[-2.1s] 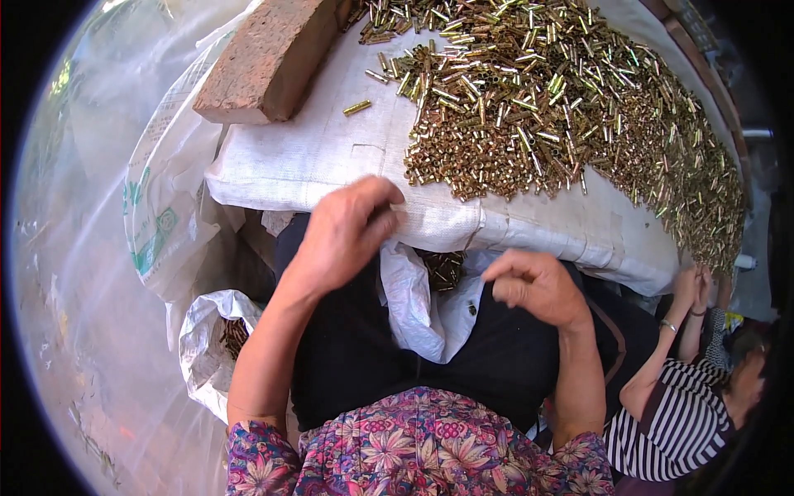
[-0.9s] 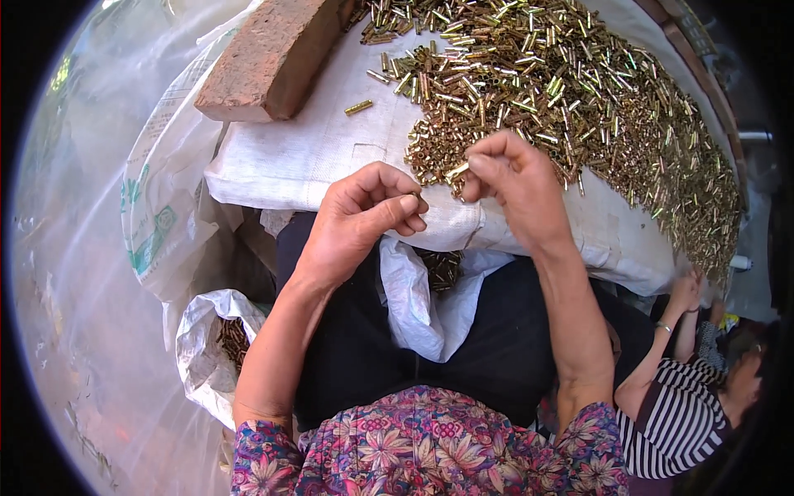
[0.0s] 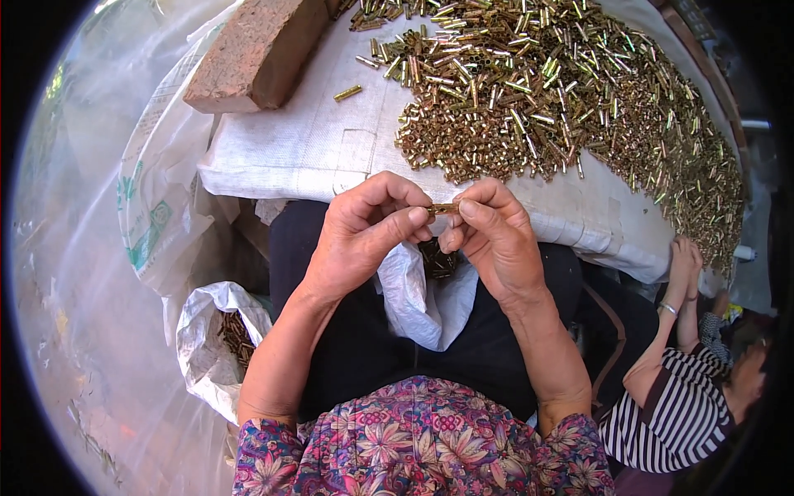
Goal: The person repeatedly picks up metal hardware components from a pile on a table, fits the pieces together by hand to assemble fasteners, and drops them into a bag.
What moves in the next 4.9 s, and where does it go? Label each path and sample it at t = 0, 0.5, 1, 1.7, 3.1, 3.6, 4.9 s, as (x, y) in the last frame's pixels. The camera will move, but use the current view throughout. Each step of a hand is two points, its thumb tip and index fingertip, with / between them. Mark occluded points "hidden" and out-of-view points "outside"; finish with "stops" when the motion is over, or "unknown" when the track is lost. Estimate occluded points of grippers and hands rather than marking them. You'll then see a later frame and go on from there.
brass-colored anchor sleeve: (445, 210) (444, 239) (458, 273) hidden hidden hidden hidden
brass-colored anchor sleeve: hidden hidden hidden hidden (450, 210) (445, 219) (461, 283)
left hand: (422, 210)/(422, 206) (431, 240)/(427, 233) (419, 250)/(421, 244) (401, 154)/(395, 142) (418, 204)/(415, 205) (418, 219)/(417, 216) (449, 288)/(440, 287)
right hand: (468, 204)/(464, 204) (470, 223)/(465, 227) (477, 245)/(470, 239) (459, 97)/(447, 78) (473, 206)/(469, 202) (470, 213)/(465, 214) (476, 266)/(473, 269)

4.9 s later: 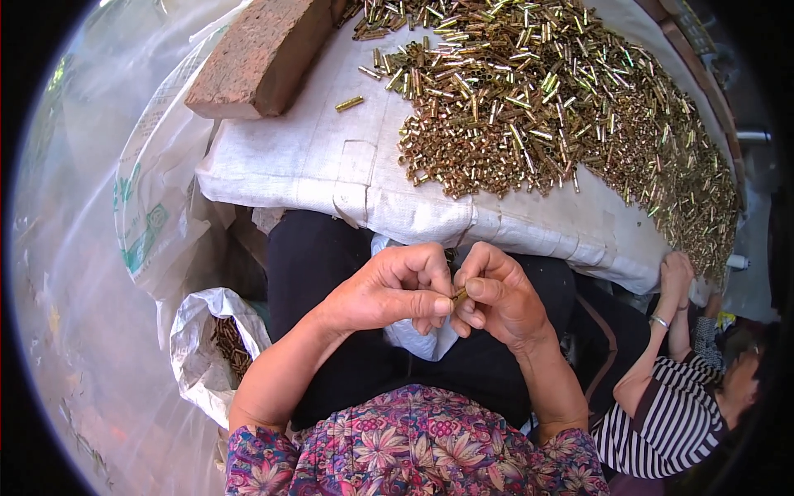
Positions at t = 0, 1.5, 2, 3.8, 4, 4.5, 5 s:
brass-colored anchor sleeve: hidden (470, 143) (440, 218) hidden hidden hidden hidden
brass-colored anchor sleeve: hidden hidden hidden (462, 122) (456, 169) (446, 202) (452, 266)
left hand: (447, 302)/(438, 300) (379, 182)/(379, 181) (420, 216)/(423, 211) (402, 168)/(400, 156) (413, 174)/(425, 173) (422, 204)/(426, 196) (441, 276)/(442, 264)
right hand: (474, 280)/(470, 283) (474, 148)/(480, 149) (460, 222)/(453, 218) (464, 121)/(459, 108) (479, 154)/(474, 153) (475, 191)/(467, 192) (472, 247)/(464, 253)

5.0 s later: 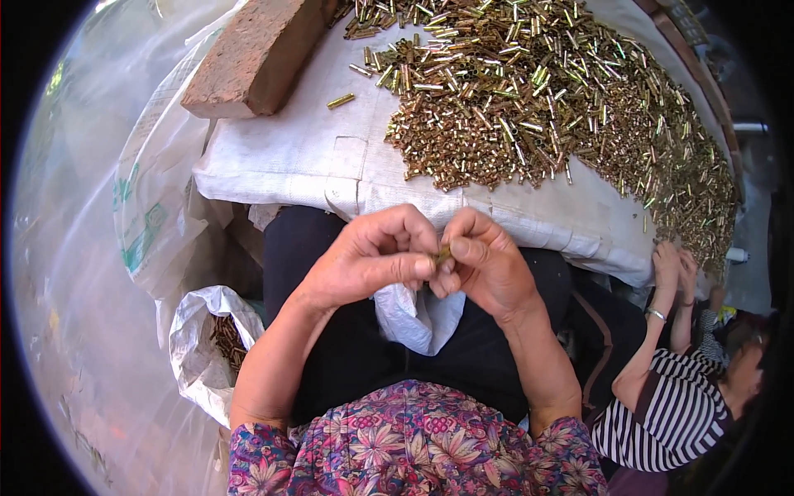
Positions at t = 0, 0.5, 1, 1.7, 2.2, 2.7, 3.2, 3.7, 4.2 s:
brass-colored anchor sleeve: hidden hidden hidden (440, 193) (443, 207) (452, 246) hidden hidden hidden
brass-colored anchor sleeve: hidden hidden hidden hidden hidden hidden hidden (451, 106) (454, 160)
left hand: (431, 264)/(433, 253) (389, 205)/(384, 191) (411, 184)/(402, 170) (417, 188)/(421, 183) (424, 200)/(426, 201) (435, 242)/(442, 236) (375, 167)/(371, 158) (386, 143)/(382, 134) (395, 156)/(393, 156)
right hand: (463, 236)/(456, 243) (502, 150)/(502, 149) (479, 122)/(488, 116) (458, 193)/(453, 189) (460, 210)/(455, 204) (467, 238)/(461, 238) (492, 182)/(490, 179) (462, 112)/(460, 99) (466, 162)/(456, 152)

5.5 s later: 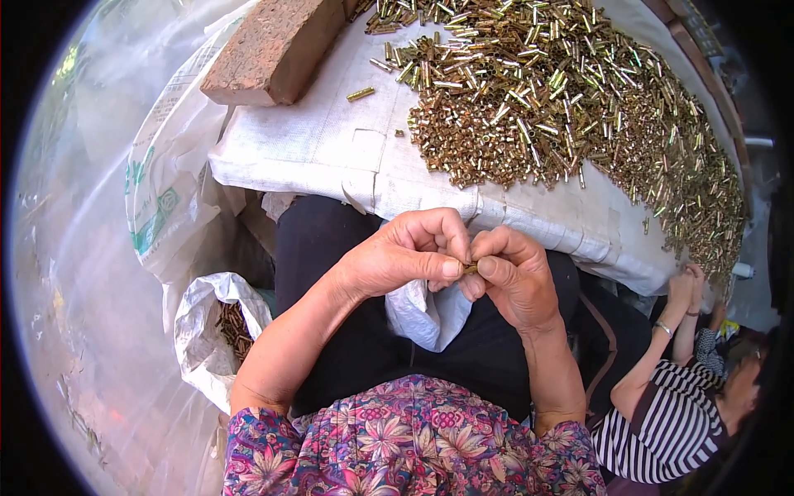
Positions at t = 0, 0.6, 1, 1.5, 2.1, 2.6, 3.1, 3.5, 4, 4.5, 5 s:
brass-colored anchor sleeve: hidden (448, 85) (462, 103) (444, 179) (445, 194) (456, 217) (461, 240) hidden hidden hidden hidden
brass-colored anchor sleeve: hidden hidden hidden hidden hidden hidden hidden hidden (433, 105) (463, 159) (446, 186)
left hand: (455, 266)/(458, 259) (399, 136)/(396, 130) (391, 141)/(385, 137) (420, 169)/(421, 168) (425, 182)/(426, 185) (436, 203)/(444, 205) (443, 218)/(445, 212) (407, 154)/(400, 141) (410, 142)/(403, 134) (417, 166)/(413, 160) (428, 186)/(428, 182)
right hand: (491, 262)/(471, 259) (463, 86)/(463, 80) (471, 105)/(475, 101) (461, 180)/(455, 176) (461, 199)/(461, 192) (470, 220)/(472, 217) (477, 234)/(471, 235) (491, 161)/(492, 158) (448, 107)/(438, 99) (484, 152)/(482, 151) (468, 181)/(466, 182)

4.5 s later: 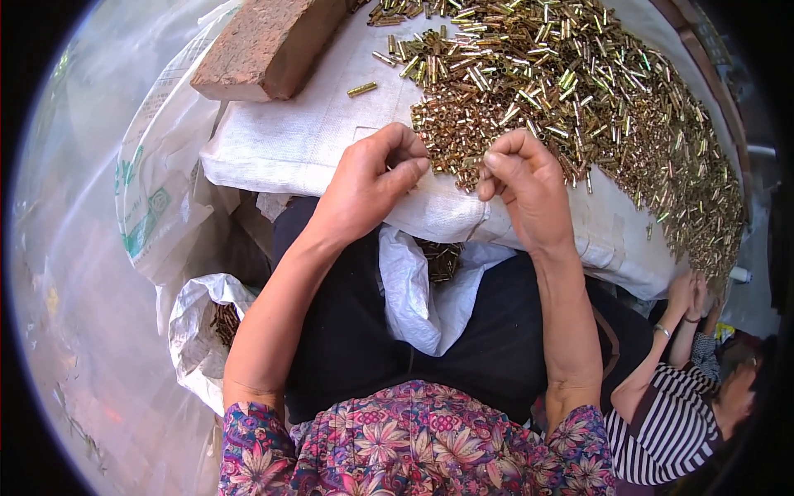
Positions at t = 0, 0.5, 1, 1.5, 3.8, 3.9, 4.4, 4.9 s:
brass-colored anchor sleeve: (471, 161) (454, 191) (463, 237) (477, 272) hidden hidden hidden hidden
brass-colored anchor sleeve: hidden hidden hidden hidden (455, 215) (455, 216) (458, 246) (462, 292)
left hand: (421, 167)/(418, 161) (436, 191)/(435, 186) (449, 241)/(448, 233) (397, 157)/(393, 144) (437, 223)/(431, 221) (436, 226)/(431, 224) (440, 260)/(437, 250) (443, 287)/(443, 271)
right hand: (493, 155)/(492, 153) (478, 186)/(475, 187) (484, 221)/(476, 233) (493, 263)/(492, 262) (477, 194)/(474, 205) (477, 197)/(474, 208) (478, 223)/(475, 235) (482, 271)/(476, 279)

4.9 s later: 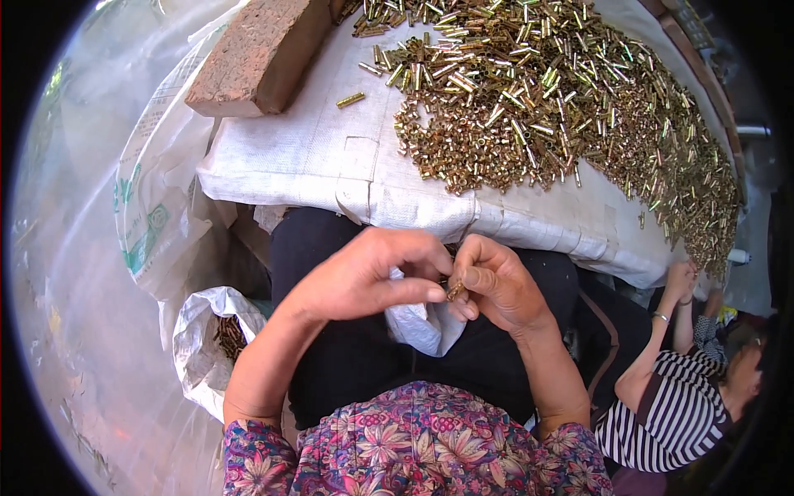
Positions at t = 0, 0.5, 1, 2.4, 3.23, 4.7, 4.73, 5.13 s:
brass-colored anchor sleeve: hidden hidden (424, 102) (442, 205) (449, 229) hidden hidden hidden
brass-colored anchor sleeve: hidden hidden hidden hidden hidden (416, 96) (418, 99) (461, 174)
left hand: (436, 286)/(435, 271) (402, 160)/(391, 150) (401, 156)/(393, 147) (422, 208)/(422, 205) (435, 238)/(427, 237) (405, 163)/(395, 158) (404, 163)/(394, 157) (381, 168)/(380, 153)
right hand: (472, 268)/(468, 278) (436, 97)/(441, 93) (439, 99)/(454, 97) (467, 194)/(464, 197) (466, 223)/(472, 222) (422, 105)/(426, 94) (423, 106)/(427, 95) (470, 169)/(460, 169)

